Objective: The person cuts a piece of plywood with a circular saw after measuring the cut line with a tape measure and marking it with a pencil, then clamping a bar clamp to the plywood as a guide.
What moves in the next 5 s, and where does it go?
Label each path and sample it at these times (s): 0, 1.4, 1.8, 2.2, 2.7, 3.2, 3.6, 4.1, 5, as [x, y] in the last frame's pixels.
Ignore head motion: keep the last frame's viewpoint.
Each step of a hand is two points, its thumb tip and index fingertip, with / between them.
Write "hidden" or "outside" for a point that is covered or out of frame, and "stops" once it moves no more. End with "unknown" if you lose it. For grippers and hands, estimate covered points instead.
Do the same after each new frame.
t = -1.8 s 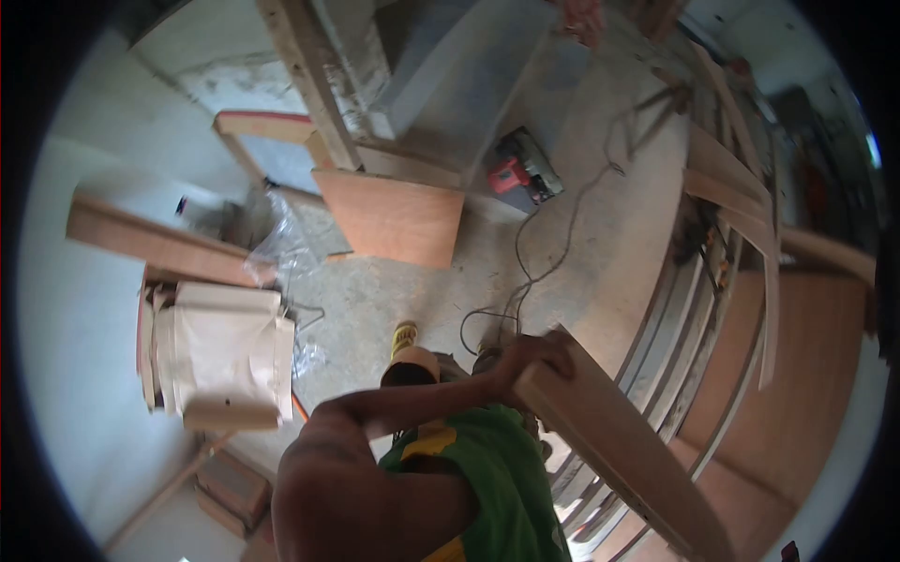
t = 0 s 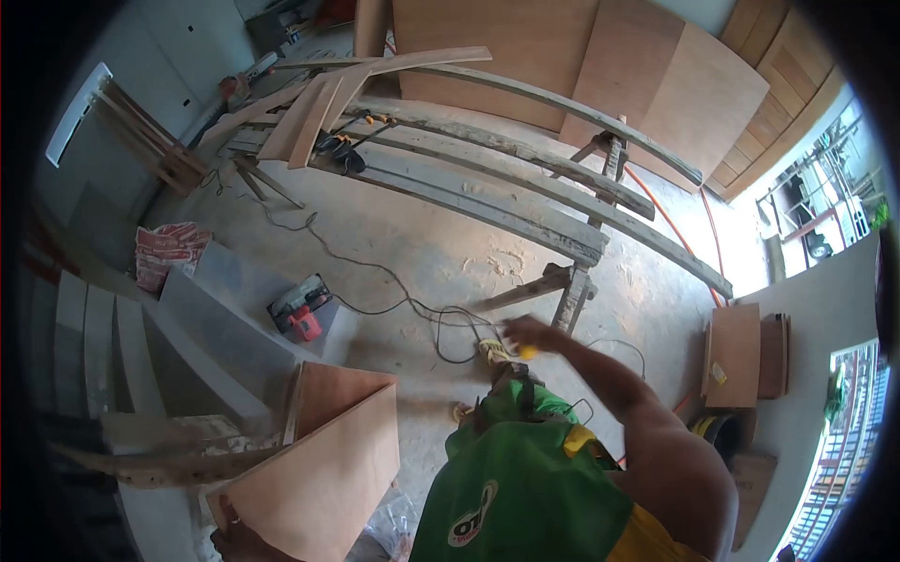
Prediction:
smaller light plywood panel: [321, 481] hidden hidden [318, 430] stops
long rectangular plywood panel: [619, 70] [619, 70] [619, 70] [619, 70] [619, 70] [619, 70] [619, 70] [616, 53] [598, 69]
yellow tape measure: [526, 351] [712, 438] [757, 390] [774, 354] [777, 298] [751, 201] [721, 131] [679, 45] [684, 84]
left hand: [222, 494]/[228, 527] [673, 328]/[665, 316] [729, 298]/[724, 289] [755, 284]/[747, 277] [735, 264]/[722, 261] [743, 204]/[731, 204] [724, 175]/[713, 176] [717, 162]/[709, 165] [684, 26]/[670, 38]
right hand: [510, 341]/[503, 334] [721, 420]/[715, 423] [763, 380]/[758, 380] [778, 345]/[775, 346] [776, 285]/[773, 287] [747, 189]/[743, 193] [717, 120]/[712, 119] [678, 33]/[674, 34] [683, 74]/[678, 75]

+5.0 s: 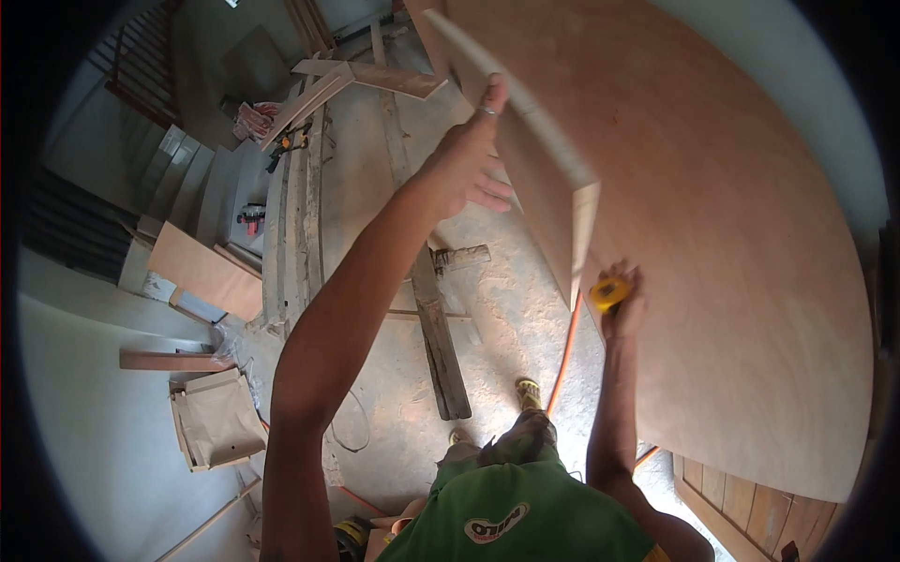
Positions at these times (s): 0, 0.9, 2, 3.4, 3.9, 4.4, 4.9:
long rectangular plywood panel: [532, 162] [447, 234] [338, 384] [327, 319] [331, 300] [336, 277] [333, 247]
yellow tape measure: [607, 292] [527, 339] [400, 468] [288, 402] [273, 377] [252, 342] [260, 309]
left hand: [503, 88]/[491, 137] [420, 262]/[417, 232] [272, 550]/[267, 534] [217, 388]/[227, 391] [215, 350]/[221, 360] [216, 313]/[220, 324] [216, 283]/[224, 290]
right hand: [640, 271]/[620, 263] [543, 307]/[525, 302] [384, 447]/[376, 434] [278, 385]/[285, 383] [272, 357]/[277, 361] [254, 325]/[257, 330] [260, 293]/[268, 301]

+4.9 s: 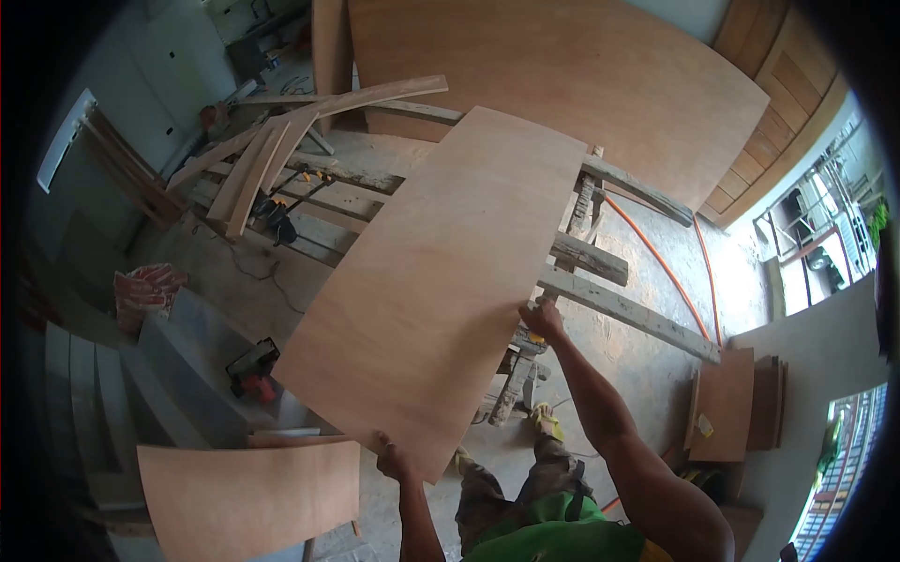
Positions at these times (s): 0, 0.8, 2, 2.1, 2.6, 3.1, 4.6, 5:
yellow tape measure: [534, 332] [515, 481] [444, 481] [444, 478] [441, 493] [453, 479] [435, 459] [436, 459]
left hand: [384, 429]/[394, 438] [476, 466]/[458, 441] [448, 479]/[443, 479] [450, 474]/[446, 479] [445, 487]/[440, 493] [455, 478]/[452, 485] [444, 451]/[440, 452] [440, 449]/[437, 453]
right hand: [522, 307]/[532, 310] [517, 463]/[518, 460] [598, 264]/[593, 267] [589, 263]/[585, 268] [525, 291]/[525, 307] [551, 227]/[547, 237] [540, 246]/[544, 246] [569, 178]/[548, 183]

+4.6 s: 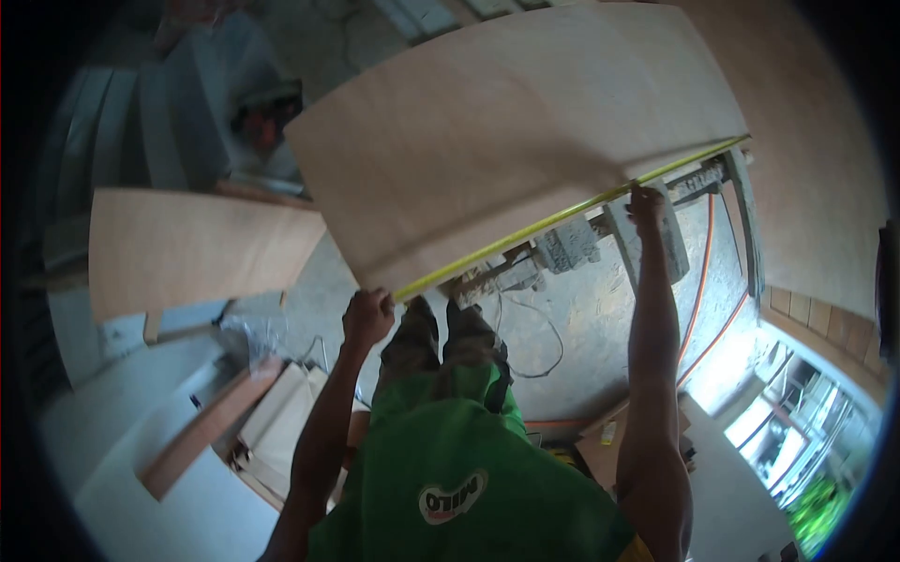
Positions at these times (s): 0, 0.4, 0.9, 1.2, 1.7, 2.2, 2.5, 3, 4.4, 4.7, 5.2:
yellow tape measure: [377, 305] [379, 302] [375, 310] [361, 314] [362, 316] [360, 313] [359, 312] stops
yellow pencil: hidden hidden hidden [641, 381] [565, 263] [575, 317] [562, 334] [555, 334] [548, 334] [549, 337] [546, 328]
left hand: [391, 301]/[386, 299] [389, 295]/[385, 294] [390, 300]/[381, 303] [375, 302]/[365, 310] stops
right hand: [636, 179]/[639, 182] [840, 297]/[804, 236] outside [591, 381]/[626, 355] [569, 268]/[565, 243] [569, 299]/[566, 305] [552, 323]/[550, 323] [544, 324]/[544, 323] [524, 331]/[528, 329] [527, 334]/[530, 333] [522, 326]/[524, 326]

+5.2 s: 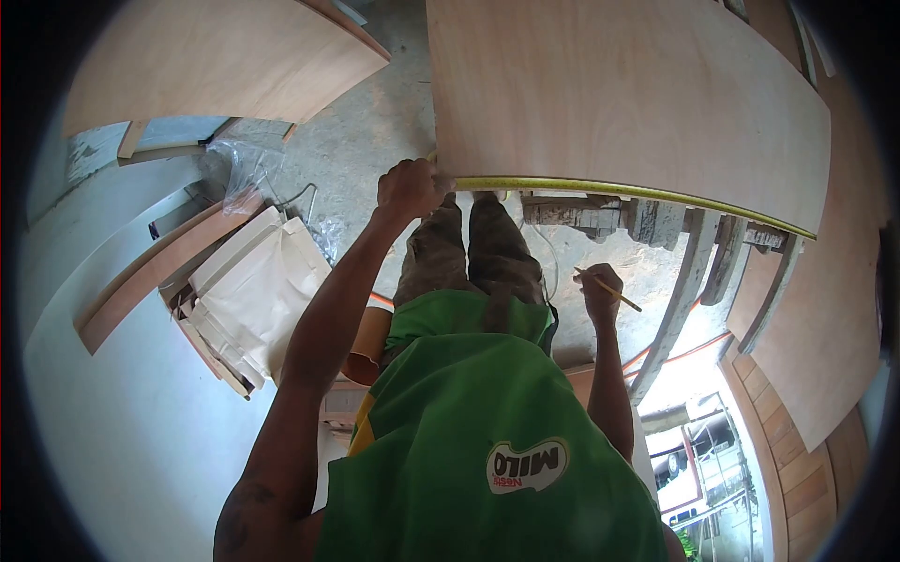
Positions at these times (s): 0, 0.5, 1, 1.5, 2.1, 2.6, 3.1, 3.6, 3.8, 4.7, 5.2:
yellow tape measure: [426, 171] [426, 171] [426, 174] [427, 175] [427, 185] [424, 189] [477, 237] [429, 229] [384, 235] [414, 209] [480, 225]
yellow pencil: [607, 288] [609, 283] [619, 200] [615, 177] [610, 250] [614, 267] [664, 241] [623, 211] [611, 204] [416, 189] [481, 209]
left hand: [449, 183]/[434, 180] [450, 183]/[434, 181] [450, 184]/[436, 181] [449, 182]/[437, 181] [454, 182]/[437, 178] [464, 194]/[448, 188] [513, 245]/[507, 242] [458, 246]/[455, 233] [403, 259]/[406, 250] [425, 171]/[428, 178] [471, 191]/[473, 200]
right hand: [585, 274]/[586, 275] [584, 266]/[586, 267] [579, 188]/[583, 188] [573, 175]/[577, 175] [579, 227]/[575, 233] [590, 258]/[578, 249] [656, 233]/[650, 220] [625, 206]/[616, 194] [599, 191]/[590, 181] [399, 216]/[419, 200] [460, 235]/[471, 222]

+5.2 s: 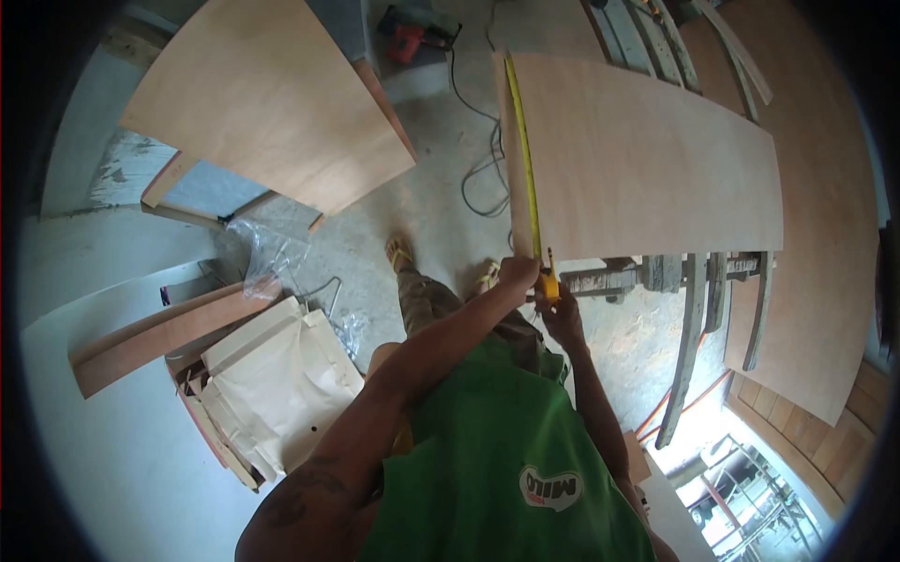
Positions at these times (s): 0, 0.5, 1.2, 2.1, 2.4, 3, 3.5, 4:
yellow tape measure: [548, 287] [546, 315] [534, 308] [534, 310] [534, 309] [525, 303] [528, 290] [532, 298]
yellow pencil: [553, 271] [562, 293] [554, 294] [549, 293] [582, 303] [551, 293] [522, 286] [526, 284]
left hand: [535, 262]/[537, 269] [542, 285]/[544, 284] [534, 270]/[537, 271] stops
right hand: [540, 292]/[542, 284] [547, 306]/[548, 307] [540, 307]/[541, 307] [535, 308]/[539, 309] [569, 305]/[563, 314] [547, 276]/[546, 272] [517, 286]/[525, 276] [519, 285]/[528, 274]

